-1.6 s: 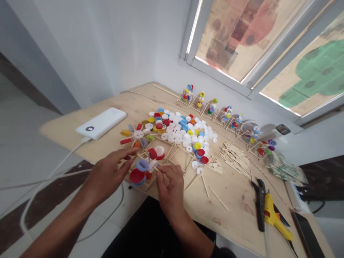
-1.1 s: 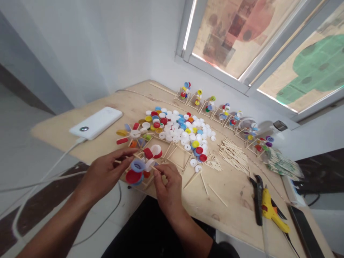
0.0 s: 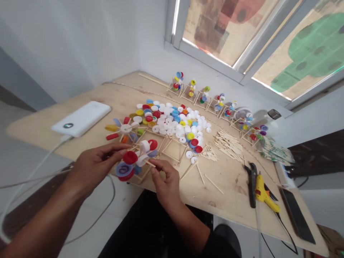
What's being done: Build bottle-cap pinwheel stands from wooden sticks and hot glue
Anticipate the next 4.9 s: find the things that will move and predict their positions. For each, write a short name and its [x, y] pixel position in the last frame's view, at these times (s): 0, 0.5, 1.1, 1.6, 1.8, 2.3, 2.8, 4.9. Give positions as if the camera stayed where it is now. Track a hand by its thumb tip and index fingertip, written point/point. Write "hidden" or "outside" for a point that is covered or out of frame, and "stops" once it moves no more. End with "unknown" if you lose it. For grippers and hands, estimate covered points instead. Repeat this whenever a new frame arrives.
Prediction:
bottle-cap pinwheel with stick axle: [139, 159] [139, 159] [140, 161] [168, 174] [200, 163] [252, 127] [247, 124] [239, 127]
wooden stick pinwheel stand: [138, 171] [137, 172] [140, 173] [172, 184] [203, 176] [248, 137] [243, 130] [234, 132]
left hand: [130, 151]/[130, 147] [130, 151]/[130, 147] [132, 153]/[132, 149] [152, 163]/[150, 160] [191, 154]/[186, 151] [247, 124]/[240, 121] [244, 116]/[240, 118] unknown
right hand: [153, 169]/[148, 162] [154, 168]/[147, 163] [154, 169]/[150, 163] [186, 184]/[182, 177] [218, 172]/[212, 167] [265, 134]/[258, 132] [257, 127]/[254, 127] [245, 133]/[242, 129]

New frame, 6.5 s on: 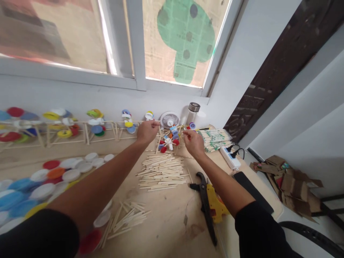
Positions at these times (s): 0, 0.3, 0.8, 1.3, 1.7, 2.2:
right hand: [186, 136]/[182, 134] [185, 129]/[182, 128] [174, 129]/[173, 127] [174, 128]/[172, 128] [174, 128]/[173, 128] [177, 126]/[176, 126]

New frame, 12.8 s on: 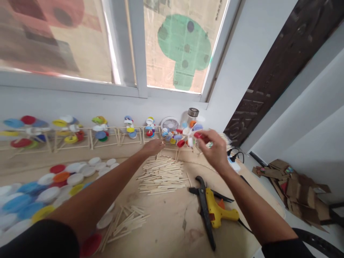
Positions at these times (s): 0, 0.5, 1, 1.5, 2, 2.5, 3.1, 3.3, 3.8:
bottle-cap pinwheel with stick axle: [188, 133] [196, 132] [180, 150] [177, 153] [174, 150] [167, 150] [178, 139] [174, 139] [170, 144]
wooden stick pinwheel stand: [169, 150] [170, 149] [167, 155] [166, 161] [166, 161] [166, 161] [166, 161] [167, 151] [167, 152]
left hand: [167, 145]/[165, 142] [167, 146]/[165, 143] [168, 142]/[167, 141] [175, 151]/[175, 150] [170, 147]/[170, 146] [167, 151]/[168, 148] [160, 136]/[159, 137] [163, 140]/[161, 141] [165, 143]/[163, 140]
right hand: [199, 139]/[196, 135] [209, 137]/[206, 132] [191, 155]/[186, 151] [185, 153]/[180, 152] [188, 155]/[185, 156] [179, 157]/[177, 158] [186, 143]/[183, 144] [182, 141]/[180, 142] [178, 145]/[175, 146]

